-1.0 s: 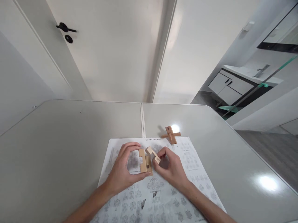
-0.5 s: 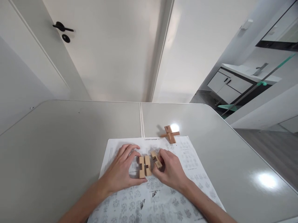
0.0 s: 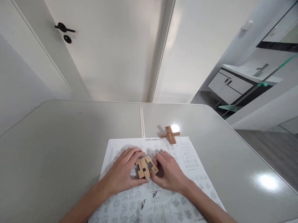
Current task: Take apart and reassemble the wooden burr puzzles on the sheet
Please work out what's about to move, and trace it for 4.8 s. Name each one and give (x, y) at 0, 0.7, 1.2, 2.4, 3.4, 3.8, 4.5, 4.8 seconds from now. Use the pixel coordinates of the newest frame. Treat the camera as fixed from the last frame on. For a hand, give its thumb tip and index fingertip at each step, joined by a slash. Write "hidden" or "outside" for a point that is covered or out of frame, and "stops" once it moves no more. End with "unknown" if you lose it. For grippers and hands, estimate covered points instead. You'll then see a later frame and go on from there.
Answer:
light wooden bar with wide notch: (140, 168) (137, 169) (138, 166) (133, 163) (111, 143) (110, 142) (110, 143) (107, 143)
light wooden bar with narrow notch: (145, 168) (141, 166) (143, 164) (138, 160) (115, 140) (114, 140) (114, 140) (110, 139)
light notched wooden bar with logo: (152, 164) (149, 162) (148, 163) (143, 160) (119, 138) (118, 137) (118, 138) (114, 138)
brown wooden slat with C-shaped cutout: (170, 135) (170, 135) (170, 135) (170, 135) (170, 135) (170, 135) (170, 135) (160, 140)
brown wooden slat with T-shaped notch: (170, 135) (170, 135) (170, 135) (170, 135) (170, 135) (171, 135) (171, 136) (160, 141)
brown wooden slat with closed slot: (171, 136) (171, 136) (171, 136) (171, 136) (171, 136) (170, 136) (171, 136) (163, 141)
left hand: (146, 181)/(147, 155) (142, 173)/(148, 154) (145, 173)/(147, 151) (144, 169)/(143, 150) (122, 143)/(114, 132) (121, 142)/(113, 132) (122, 143)/(115, 130) (128, 149)/(131, 142)
right hand: (154, 171)/(158, 169) (150, 169)/(150, 164) (149, 171)/(149, 165) (149, 170)/(148, 166) (157, 151)/(156, 157) (173, 137)/(166, 140) (169, 139)/(167, 142) (159, 150)/(157, 159)

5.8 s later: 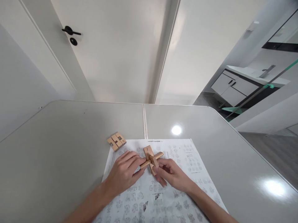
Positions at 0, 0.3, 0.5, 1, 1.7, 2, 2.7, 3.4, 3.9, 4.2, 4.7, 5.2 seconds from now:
brown wooden slat with C-shaped cutout: (151, 159) (151, 159) (153, 158) (162, 151) (151, 149) (153, 150) (153, 150) (153, 150) (153, 150) (153, 150) (153, 150) (149, 155)
brown wooden slat with T-shaped notch: (151, 160) (150, 161) (148, 161) (145, 152) (144, 153) (144, 153) (149, 162) (148, 160) (147, 158) (142, 154) (137, 163) (137, 163)
brown wooden slat with closed slot: (154, 161) (154, 161) (153, 157) (141, 155) (144, 153) (146, 153) (152, 165) (156, 163) (158, 161) (163, 160) (161, 152) (155, 159)
left hand: (144, 164)/(147, 164) (144, 163)/(146, 163) (144, 163)/(145, 163) (139, 156)/(139, 158) (137, 148)/(138, 156) (138, 150)/(139, 158) (144, 160)/(146, 167) (142, 156)/(137, 165) (143, 155)/(137, 164) (137, 151)/(133, 160) (140, 154)/(132, 164) (136, 154)/(131, 159)
right hand: (153, 167)/(158, 179) (155, 165)/(159, 176) (156, 163)/(160, 173) (164, 156)/(167, 167) (158, 156)/(163, 164) (159, 155)/(160, 153) (152, 179)/(155, 153) (157, 176)/(158, 151) (159, 174)/(159, 152) (161, 167)/(164, 148) (157, 163)/(162, 141) (154, 174)/(155, 148)

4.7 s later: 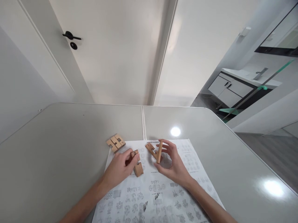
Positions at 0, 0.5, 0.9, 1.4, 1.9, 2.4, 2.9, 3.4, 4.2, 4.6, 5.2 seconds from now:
brown wooden slat with C-shaped cutout: (153, 151) (148, 155) (143, 161) (144, 162) (143, 163) (144, 162) (143, 165) (142, 166) stops
brown wooden slat with T-shaped notch: (137, 164) (137, 164) (137, 165) (138, 165) (138, 167) (137, 166) (136, 167) (135, 169) stops
brown wooden slat with closed slot: (160, 152) (154, 159) (152, 164) (154, 163) (154, 159) (153, 161) (150, 164) (149, 166) stops
left hand: (139, 154)/(131, 164) (136, 155)/(130, 160) (137, 155)/(131, 159) (135, 155)/(133, 154) (148, 178)/(145, 151) (145, 177)/(145, 152) (145, 179)/(147, 152) (148, 184)/(148, 154) (147, 180)/(148, 154) stops
right hand: (157, 163)/(161, 142) (153, 174)/(154, 149) (153, 182)/(151, 153) (154, 179)/(152, 151) (154, 171)/(152, 146) (152, 174)/(149, 150) (151, 179)/(148, 153) (150, 182)/(146, 157) (152, 174)/(147, 156) (153, 172)/(147, 156) unknown

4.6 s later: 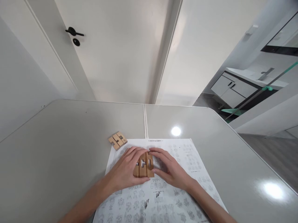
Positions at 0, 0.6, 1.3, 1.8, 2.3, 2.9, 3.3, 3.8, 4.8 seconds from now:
brown wooden slat with C-shaped cutout: (143, 164) (143, 164) (143, 164) (143, 164) (123, 171) (106, 168) (106, 163) stops
brown wooden slat with T-shaped notch: (136, 167) (136, 167) (136, 167) (136, 167) (114, 176) (99, 174) (99, 169) (99, 172) (99, 172)
brown wooden slat with closed slot: (150, 164) (150, 164) (150, 164) (150, 164) (130, 169) (112, 161) (113, 158) stops
left hand: (148, 178)/(150, 152) (148, 178)/(150, 152) (147, 177)/(151, 152) (147, 177)/(151, 153) (127, 182)/(129, 158) (115, 171)/(105, 157) (116, 167)/(103, 152) (84, 156)/(79, 151) (86, 163)/(84, 158)

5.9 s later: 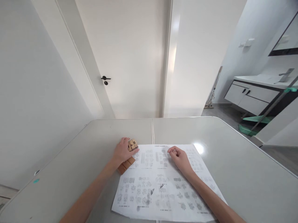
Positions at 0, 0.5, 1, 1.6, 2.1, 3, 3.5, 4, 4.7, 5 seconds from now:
light wooden bar with wide notch: (130, 146) (131, 145) (156, 153) (159, 158) (155, 155) (155, 151) (160, 156) stops
light wooden bar with narrow notch: (133, 145) (134, 144) (160, 153) (163, 158) (163, 157) (164, 151) (164, 153) (164, 153) (161, 155) (160, 156)
light notched wooden bar with logo: (136, 144) (137, 144) (164, 153) (168, 159) (169, 157) (163, 156) (163, 159) (160, 159) (158, 157) (159, 156)
left hand: (138, 148)/(132, 140) (139, 147)/(135, 140) (167, 161)/(162, 149) (166, 169)/(163, 155) (151, 145)/(158, 151) (157, 151)/(162, 154) (163, 162)/(161, 150) (161, 159)/(157, 148) stops
right hand: (171, 153)/(169, 154) (171, 153)/(169, 154) (172, 150)/(170, 152) (170, 152)/(169, 153) (166, 162)/(164, 150) (161, 158)/(163, 145) (157, 161)/(159, 152) (162, 154)/(159, 150) (163, 155)/(161, 152) (163, 153)/(162, 152)

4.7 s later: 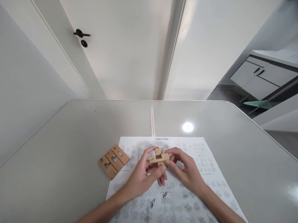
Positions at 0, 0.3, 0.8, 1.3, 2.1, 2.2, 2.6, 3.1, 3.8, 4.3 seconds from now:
light wooden bar with narrow notch: (166, 162) (165, 164) (165, 164) (167, 157) (164, 158) (164, 157) (164, 157) (164, 160) (158, 154) (162, 163)
light notched wooden bar with logo: (159, 159) (161, 157) (157, 155) (155, 152) (154, 154) (154, 153) (153, 153) (154, 156) (155, 154) (158, 160)
left hand: (164, 166)/(160, 150) (165, 168)/(161, 151) (166, 170)/(157, 148) (163, 166)/(154, 147) (165, 167)/(157, 149) (165, 167)/(157, 149) (164, 168)/(157, 151) (165, 173)/(159, 154) (165, 169)/(157, 150) (165, 173)/(160, 150)
right hand: (168, 160)/(165, 155) (169, 159)/(166, 154) (169, 158)/(168, 147) (166, 165)/(164, 148) (167, 164)/(163, 150) (167, 164)/(163, 150) (166, 164)/(164, 149) (163, 167)/(162, 153) (162, 166)/(161, 146) (166, 157)/(164, 163)

